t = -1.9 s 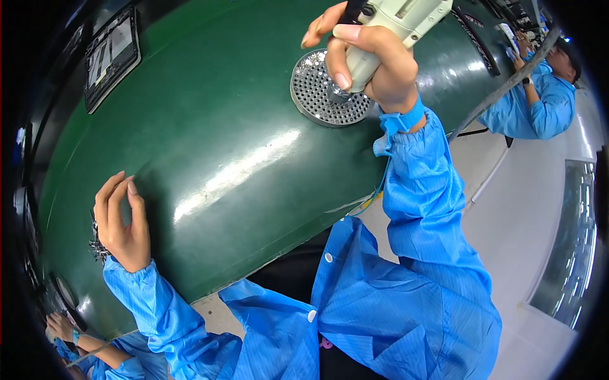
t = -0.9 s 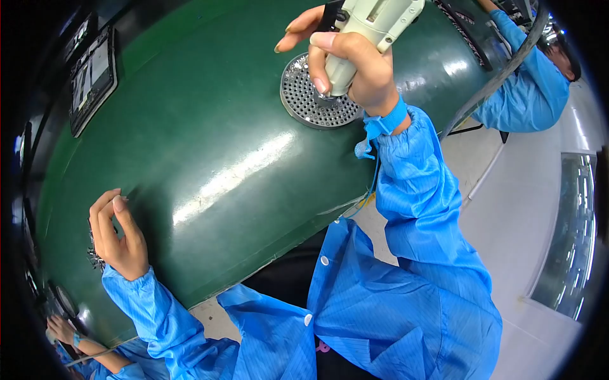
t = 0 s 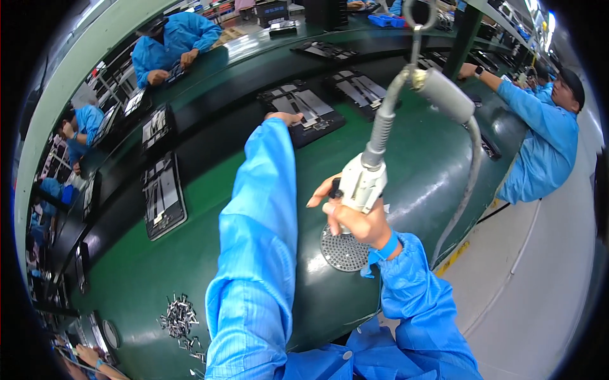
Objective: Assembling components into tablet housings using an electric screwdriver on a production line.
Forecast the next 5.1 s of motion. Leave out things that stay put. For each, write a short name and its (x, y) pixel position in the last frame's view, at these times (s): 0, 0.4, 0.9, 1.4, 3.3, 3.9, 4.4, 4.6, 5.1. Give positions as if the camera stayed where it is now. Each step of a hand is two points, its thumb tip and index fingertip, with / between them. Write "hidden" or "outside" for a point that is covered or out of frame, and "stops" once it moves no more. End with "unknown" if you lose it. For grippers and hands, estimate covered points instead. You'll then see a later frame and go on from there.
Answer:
white electric screwdriver: (362, 187) (350, 190) (295, 216) (284, 222) hidden (197, 280) (206, 285) (208, 287) (211, 289)
black tablet housing with silver panel: (301, 112) (247, 160) (267, 302) (292, 312) stops
small metal bracket: hidden hidden hidden (201, 351) (217, 264) (226, 273) hidden hidden hidden
left hand: (303, 115)/(285, 120) (230, 162)/(214, 155) (256, 326)/(228, 315) (204, 356)/(195, 355) (214, 268)/(215, 261) (223, 278)/(226, 274) (220, 276)/(224, 267) stops
right hand: (330, 204)/(324, 190) (315, 210)/(308, 205) (276, 219)/(259, 206) (267, 217)/(249, 209) unknown

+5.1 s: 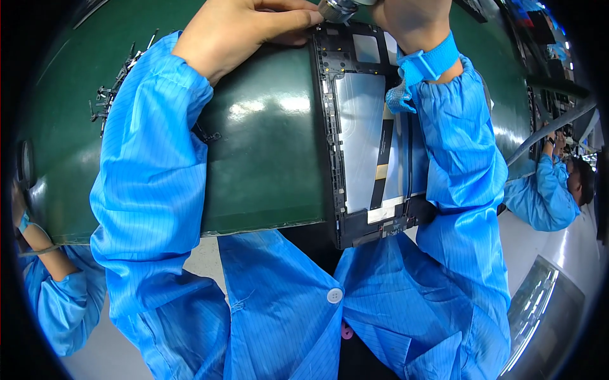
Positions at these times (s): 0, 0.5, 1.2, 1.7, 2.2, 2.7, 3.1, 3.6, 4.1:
white electric screwdriver: (341, 7) (348, 20) outside (518, 24) (506, 23) (518, 29) (522, 67) (528, 69) (502, 53)
black tablet housing with silver panel: (373, 133) (373, 133) (373, 133) (373, 133) (373, 133) (376, 132) outside hidden hidden
left hand: (302, 17)/(306, 12) (308, 22)/(308, 17) (291, 26)/(278, 19) (349, 25)/(313, 31) outside (369, 236)/(383, 184) (283, 21)/outside outside outside

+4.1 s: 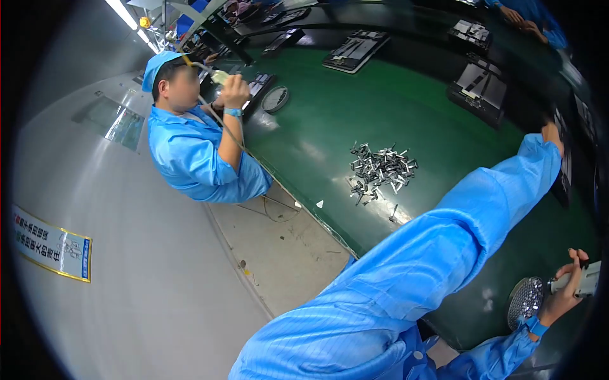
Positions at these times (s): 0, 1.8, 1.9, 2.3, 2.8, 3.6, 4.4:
white electric screwdriver: (582, 280) hidden (565, 289) hidden hidden (577, 288) (579, 281)
black tablet housing with silver panel: (563, 160) (471, 282) stops
left hand: (553, 134)/(539, 110) (455, 227)/(454, 218) (467, 201)/(468, 195) (491, 197)/(491, 194) (483, 192)/(485, 188) (471, 178)/(473, 175) (472, 176)/(476, 174)

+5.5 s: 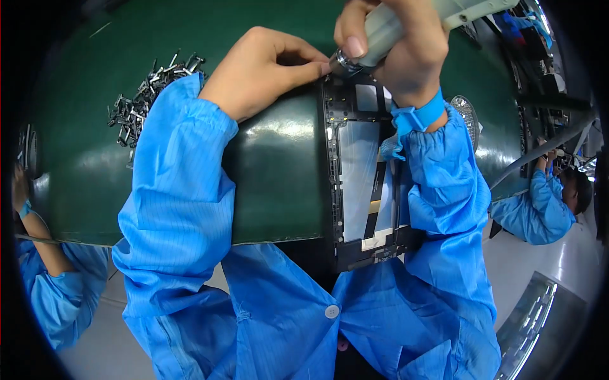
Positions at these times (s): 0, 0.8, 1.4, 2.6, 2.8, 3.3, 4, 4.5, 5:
white electric screwdriver: (419, 21) (377, 42) (372, 50) outside outside (532, 97) (502, 85) (532, 93) (532, 109)
black tablet housing with silver panel: (366, 169) (366, 169) (366, 169) (366, 169) (350, 155) outside outside stops
black tablet housing with silver panel: hidden hidden hidden outside outside outside outside outside (360, 149)
left hand: (321, 72)/(322, 66) (317, 70)/(314, 65) (318, 69)/(314, 63) (363, 235)/(353, 182) (359, 250)/(354, 201) outside outside outside (289, 170)/(272, 151)
right hand: outside outside outside outside outside (514, 80)/(515, 62) (487, 74)/(492, 57) (513, 69)/(508, 63) (501, 77)/(493, 54)

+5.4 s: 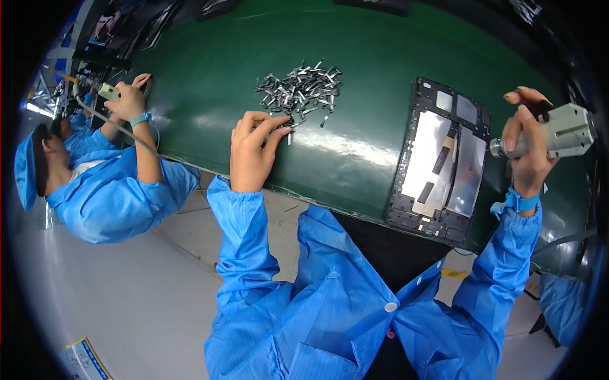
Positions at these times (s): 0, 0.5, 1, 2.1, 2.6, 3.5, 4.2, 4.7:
white electric screwdriver: (557, 133) (574, 148) (576, 156) (571, 174) (561, 168) (568, 167) (453, 55) (441, 68)
small metal bracket: (291, 124) (391, 66) (420, 75) (404, 80) hidden hidden hidden hidden
left hand: (278, 130)/(277, 121) (380, 73)/(383, 64) (413, 74)/(411, 70) (395, 81)/(397, 76) (393, 78)/(394, 76) (394, 79)/(396, 77) (414, 87)/(413, 83) (414, 88)/(413, 83)
right hand: (524, 109)/(518, 86) (552, 128)/(550, 108) (557, 138)/(558, 120) (560, 153)/(560, 141) (554, 145)/(554, 134) (554, 143)/(553, 127) (440, 18)/(425, 24) (436, 21)/(421, 29)

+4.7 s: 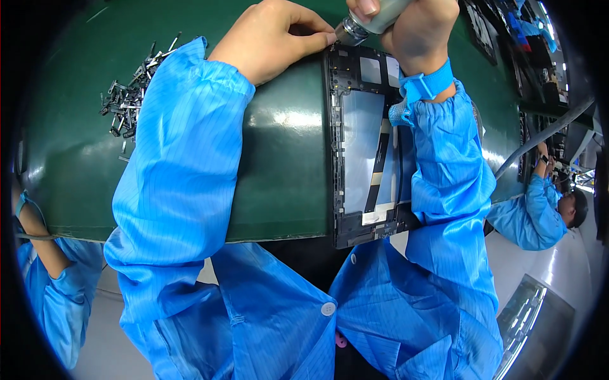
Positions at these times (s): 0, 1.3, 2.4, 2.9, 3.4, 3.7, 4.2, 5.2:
white electric screwdriver: (381, 13) (364, 21) (534, 123) (517, 106) (503, 89) (501, 84) (508, 91) (525, 108)
black tablet housing with silver panel: (371, 144) (371, 144) outside outside stops
black tablet housing with silver panel: hidden hidden (486, 22) (486, 22) (447, 3) (463, 14) (469, 4) (394, 137)
left hand: (323, 41)/(320, 34) (318, 34)/(314, 29) outside outside outside (460, 8)/outside outside (272, 54)/(249, 56)
right hand: outside outside (521, 105)/(522, 90) (504, 94)/(508, 82) (494, 85)/(501, 74) (495, 82)/(496, 77) (499, 85)/(499, 79) (491, 87)/(486, 62)

